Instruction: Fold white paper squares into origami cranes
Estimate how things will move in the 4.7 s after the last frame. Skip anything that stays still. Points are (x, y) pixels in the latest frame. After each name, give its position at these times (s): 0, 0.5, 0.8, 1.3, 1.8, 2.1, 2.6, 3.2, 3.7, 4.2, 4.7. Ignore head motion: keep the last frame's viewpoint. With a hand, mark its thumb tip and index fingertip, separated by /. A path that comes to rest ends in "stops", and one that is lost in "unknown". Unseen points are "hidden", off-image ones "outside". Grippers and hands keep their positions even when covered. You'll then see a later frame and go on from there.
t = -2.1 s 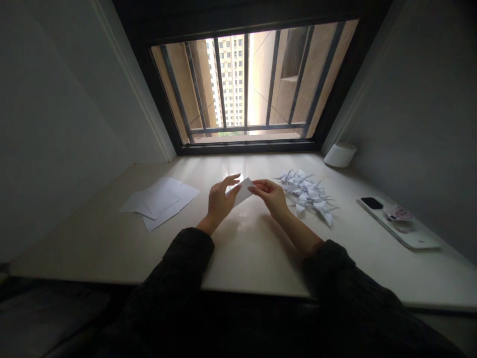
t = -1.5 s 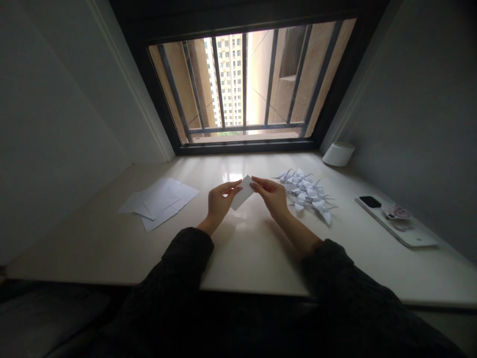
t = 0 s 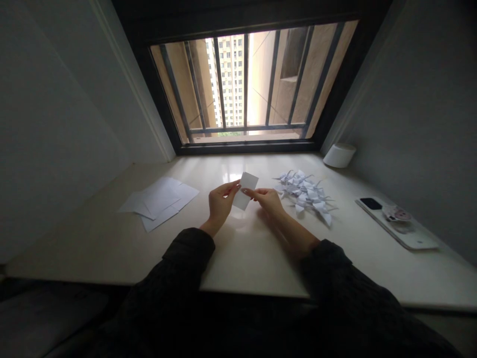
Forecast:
folded white paper square: (245, 191) (243, 191) (247, 184) (246, 181) (242, 181) (243, 181) (238, 182) (242, 178) (237, 182) (234, 182) (242, 176)
left hand: (240, 187)/(238, 181) (238, 186)/(236, 180) (244, 188)/(232, 177) (247, 190)/(246, 193) (244, 189)/(242, 190) (244, 189)/(242, 190) (233, 180)/(232, 185) (237, 184)/(237, 185) (223, 177)/(224, 177) (216, 176)/(219, 179) (227, 179)/(231, 181)
right hand: (245, 191)/(250, 198) (245, 195)/(248, 198) (249, 189)/(250, 196) (249, 187)/(251, 195) (260, 180)/(259, 186) (259, 180)/(258, 189) (243, 198)/(248, 201) (243, 196)/(246, 200) (239, 200)/(242, 204) (239, 198)/(245, 204) (249, 189)/(248, 190)

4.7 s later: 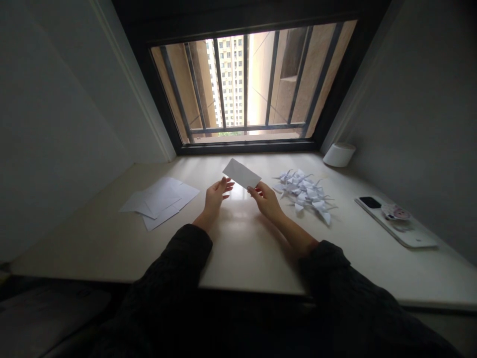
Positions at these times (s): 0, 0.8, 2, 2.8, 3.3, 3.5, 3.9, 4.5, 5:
folded white paper square: (242, 175) (237, 181) (241, 188) (248, 190) (240, 189) (242, 190) (246, 192) (247, 194) (244, 190)
left hand: (227, 178)/(231, 180) (226, 177)/(226, 186) (228, 179)/(229, 190) (241, 186)/(242, 195) (231, 180)/(233, 187) (231, 182)/(232, 186) (236, 185)/(236, 191) (241, 190)/(241, 193) (239, 188)/(241, 189)
right hand: (249, 188)/(248, 190) (245, 193)/(245, 195) (248, 189)/(251, 191) (255, 184)/(254, 181) (251, 185)/(250, 182) (254, 184)/(254, 181) (257, 182)/(254, 177) (255, 183)/(252, 179) (250, 187)/(252, 178)

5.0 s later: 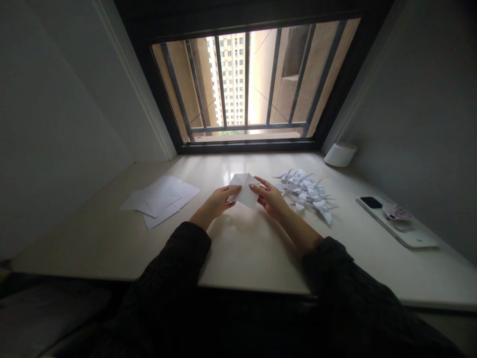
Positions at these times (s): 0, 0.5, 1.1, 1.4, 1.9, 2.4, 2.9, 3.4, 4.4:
folded white paper square: (244, 189) (245, 190) (242, 182) (243, 181) (245, 179) (249, 179) (250, 183) (248, 185) (246, 191)
right hand: (251, 186)/(253, 177) (249, 187)/(253, 177) (250, 187)/(256, 177) (250, 187)/(257, 178) (250, 187)/(256, 178) (250, 188)/(257, 175) (242, 197)/(259, 169) (242, 197)/(246, 182) (244, 193)/(241, 186)

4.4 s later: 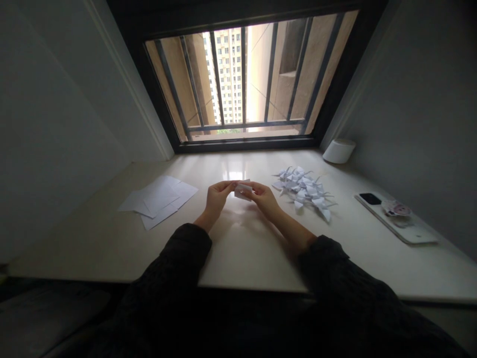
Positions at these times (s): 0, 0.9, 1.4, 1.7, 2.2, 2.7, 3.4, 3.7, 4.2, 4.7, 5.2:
right hand: (242, 191)/(239, 185) (248, 184)/(248, 177) (249, 185)/(247, 176) (248, 185)/(246, 175) (249, 185)/(246, 177) (249, 186)/(246, 177) (249, 187)/(244, 178) (249, 187)/(245, 178) (243, 191)/(247, 177) (244, 191)/(248, 183) (248, 187)/(246, 180)

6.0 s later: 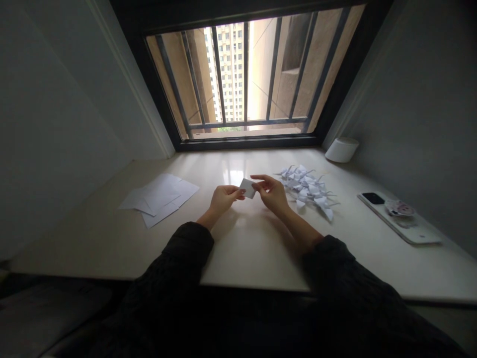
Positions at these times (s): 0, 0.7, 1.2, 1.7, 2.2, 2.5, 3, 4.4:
folded white paper square: (248, 188) (249, 189) (244, 180) (243, 181) (244, 180) (246, 179) (245, 177) (246, 186)
right hand: (254, 186)/(251, 178) (253, 183)/(253, 171) (247, 190)/(248, 191) (250, 186)/(247, 188) (252, 184)/(251, 190) (253, 182)/(252, 188) (244, 191)/(247, 194) (255, 180)/(254, 184)

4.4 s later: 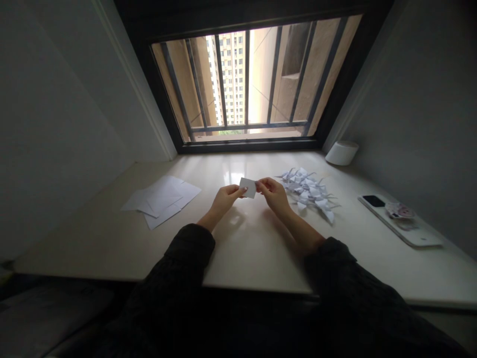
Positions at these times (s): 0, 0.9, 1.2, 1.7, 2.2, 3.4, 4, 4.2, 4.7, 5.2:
left hand: (247, 189)/(247, 193) (244, 187)/(244, 188) (245, 187)/(245, 187) (245, 185)/(246, 191) (248, 187)/(242, 174) (245, 186)/(241, 177) (243, 185)/(240, 180) (244, 186)/(241, 180) (244, 185)/(239, 176) (243, 184)/(239, 176)
right hand: (257, 183)/(256, 186) (249, 199)/(248, 183) (250, 194)/(247, 184) (252, 188)/(251, 190) (258, 181)/(256, 186) (253, 185)/(253, 183) stops

